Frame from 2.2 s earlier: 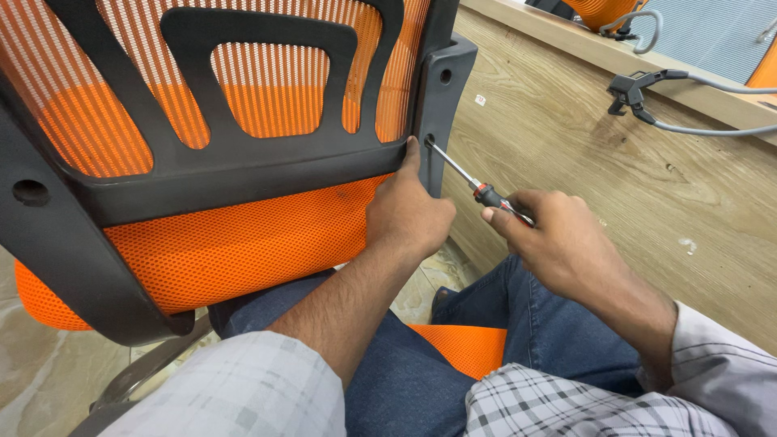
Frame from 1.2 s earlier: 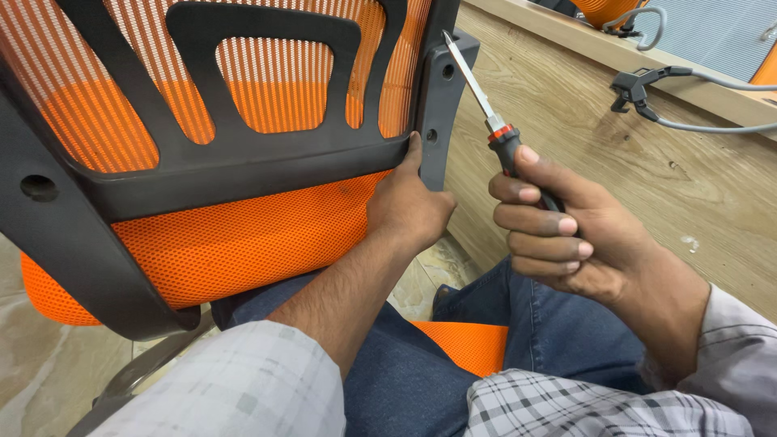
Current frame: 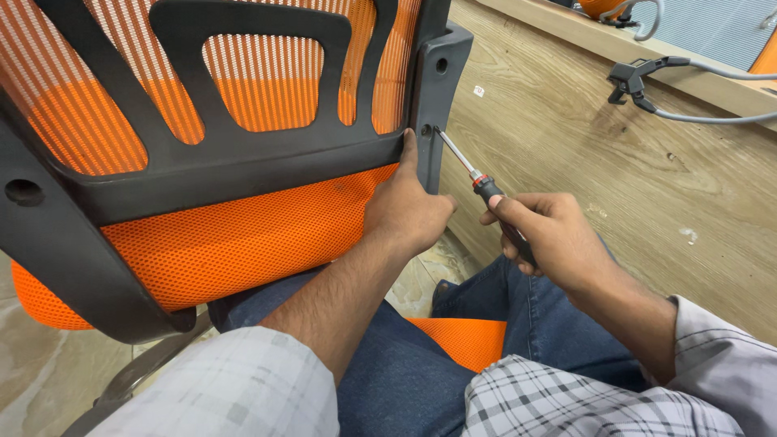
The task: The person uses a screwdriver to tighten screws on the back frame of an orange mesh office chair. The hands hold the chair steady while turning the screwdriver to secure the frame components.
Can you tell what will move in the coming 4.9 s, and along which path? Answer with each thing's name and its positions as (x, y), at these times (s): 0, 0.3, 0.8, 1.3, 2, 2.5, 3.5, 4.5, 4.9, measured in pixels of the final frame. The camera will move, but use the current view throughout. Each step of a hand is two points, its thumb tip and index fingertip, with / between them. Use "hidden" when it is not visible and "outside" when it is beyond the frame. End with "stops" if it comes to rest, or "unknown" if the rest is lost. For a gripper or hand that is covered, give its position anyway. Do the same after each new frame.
red and black screwdriver: (484, 187) (488, 188) (490, 178) (496, 174) (490, 172) (487, 158) (493, 171) stops
orange mesh office chair: (238, 166) (239, 167) (239, 171) (247, 169) (250, 175) (262, 169) (261, 170) (254, 176) (253, 173)
left hand: (447, 205)/(402, 130) (448, 208)/(401, 131) (434, 210)/(414, 117) (429, 175)/(429, 168) (415, 217)/(388, 195) (420, 191)/(398, 189) (363, 137)/(356, 156) (370, 149)/(362, 159) (369, 150)/(363, 162)
right hand: (499, 198)/(484, 227) (494, 199)/(493, 221) (495, 195)/(494, 161) (518, 200)/(504, 163) (512, 202)/(501, 162) (509, 191)/(500, 147) (517, 201)/(506, 161) (513, 202)/(505, 170) (512, 203)/(505, 170)

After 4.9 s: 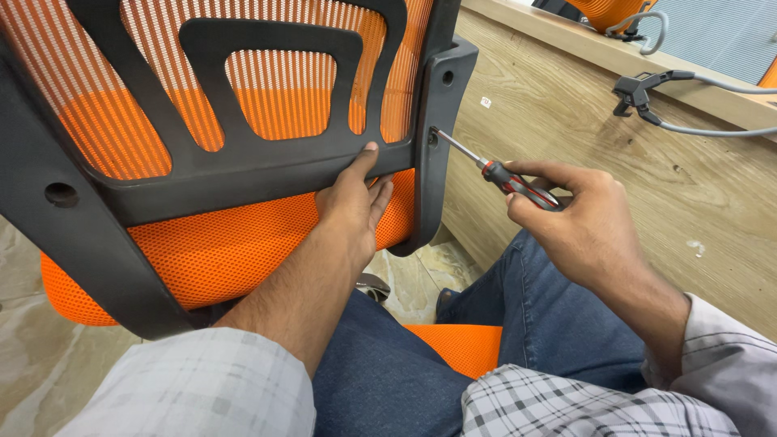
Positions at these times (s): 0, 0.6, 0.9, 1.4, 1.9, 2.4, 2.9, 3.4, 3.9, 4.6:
red and black screwdriver: (494, 171) (497, 156) (479, 177) (501, 168) (499, 153) (495, 167) (506, 163) (499, 174) stops
right hand: (516, 204)/(510, 171) (520, 186)/(515, 153) (508, 201)/(498, 169) (526, 198)/(520, 163) (524, 183)/(517, 151) (516, 194)/(514, 166) (529, 185)/(519, 166) (525, 196)/(516, 170) (514, 198)/(508, 171) (511, 199)/(507, 176)

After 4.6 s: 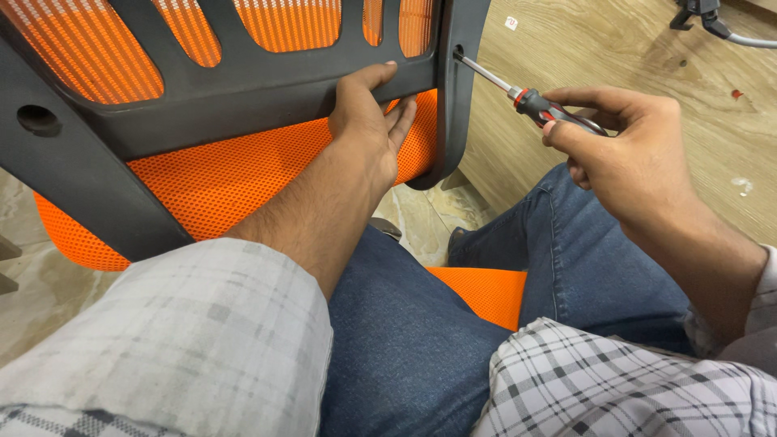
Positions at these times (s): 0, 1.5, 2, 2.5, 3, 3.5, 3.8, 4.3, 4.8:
red and black screwdriver: (528, 102) (509, 114) (506, 115) (515, 115) (517, 121) (521, 112) (517, 114) (535, 95) (538, 56)
left hand: (390, 64)/(385, 81) (388, 67)/(392, 81) (393, 72)/(393, 83) (393, 75)/(391, 84) (396, 77)/(389, 81) (397, 76)/(397, 89) (397, 77)/(395, 91) (399, 79)/(400, 89) (385, 63)/(380, 85)
right hand: (548, 131)/(544, 104) (508, 111)/(500, 149) (504, 107)/(514, 160) (515, 95)/(531, 145) (525, 95)/(530, 141) (524, 109)/(527, 148) (512, 109)/(524, 150) (551, 70)/(546, 112) (550, 37)/(528, 86)

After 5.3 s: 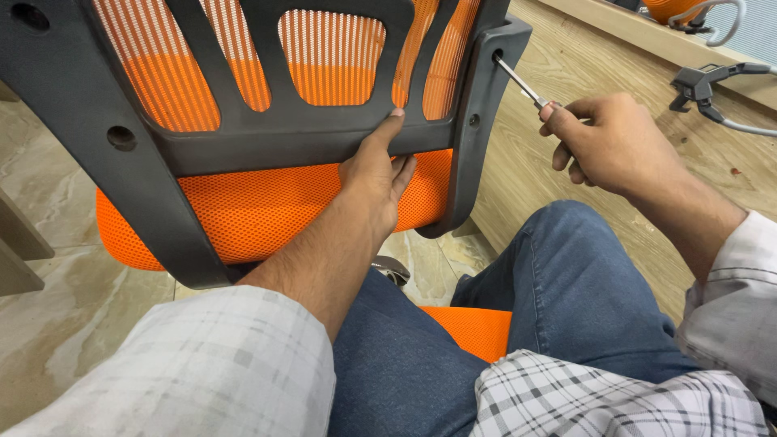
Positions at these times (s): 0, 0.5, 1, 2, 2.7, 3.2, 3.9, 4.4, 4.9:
red and black screwdriver: (545, 108) (551, 107) (566, 84) (567, 88) (567, 97) (566, 91) (557, 99) (568, 88) (561, 97)
right hand: (544, 112)/(549, 140) (546, 88)/(540, 135) (608, 78)/(547, 99) (575, 111)/(578, 86) (597, 100)/(555, 115) (585, 100)/(559, 89) (569, 112)/(550, 127) (624, 78)/(569, 102) (593, 97)/(552, 117)

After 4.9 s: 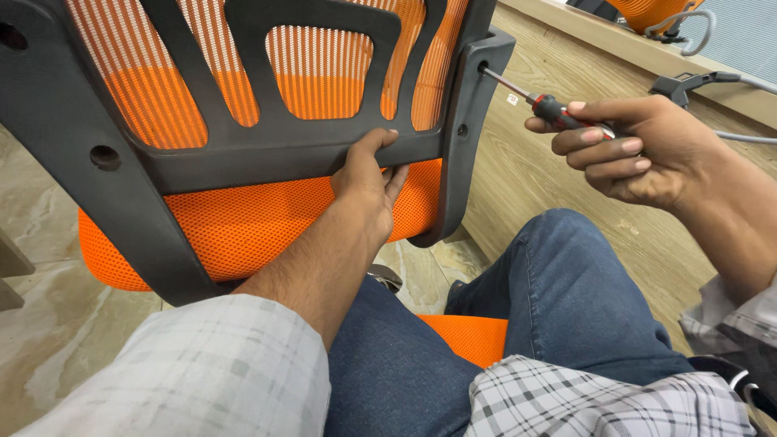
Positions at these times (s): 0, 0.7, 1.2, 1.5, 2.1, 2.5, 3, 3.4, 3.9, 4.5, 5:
right hand: (577, 108)/(539, 127) (613, 104)/(566, 119) (570, 117)/(562, 127) (568, 117)/(567, 120) (576, 107)/(532, 119) (565, 138)/(572, 133) (585, 103)/(530, 116) (566, 131)/(566, 131) (587, 113)/(544, 119) (562, 135)/(570, 130) (590, 110)/(545, 118)

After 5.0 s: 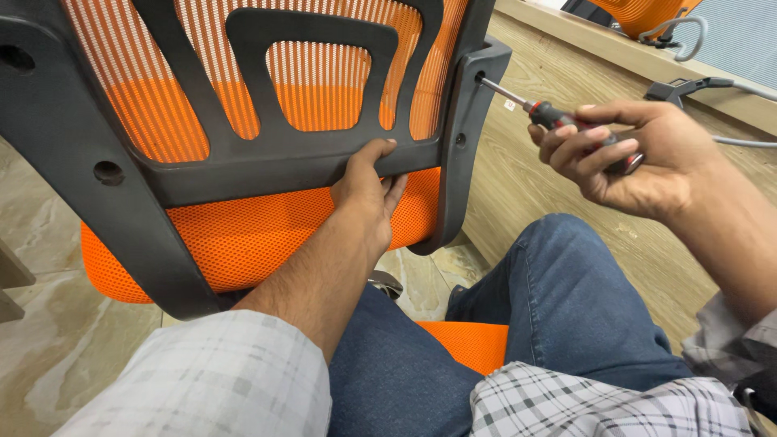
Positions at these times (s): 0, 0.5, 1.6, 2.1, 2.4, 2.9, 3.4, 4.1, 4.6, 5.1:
right hand: (586, 115)/(542, 123) (544, 148)/(547, 159) (544, 138)/(533, 145) (587, 133)/(532, 135) (567, 125)/(521, 142) (561, 130)/(563, 126) (577, 116)/(531, 129) (592, 112)/(543, 126) (550, 124)/(519, 143) (572, 111)/(556, 127)

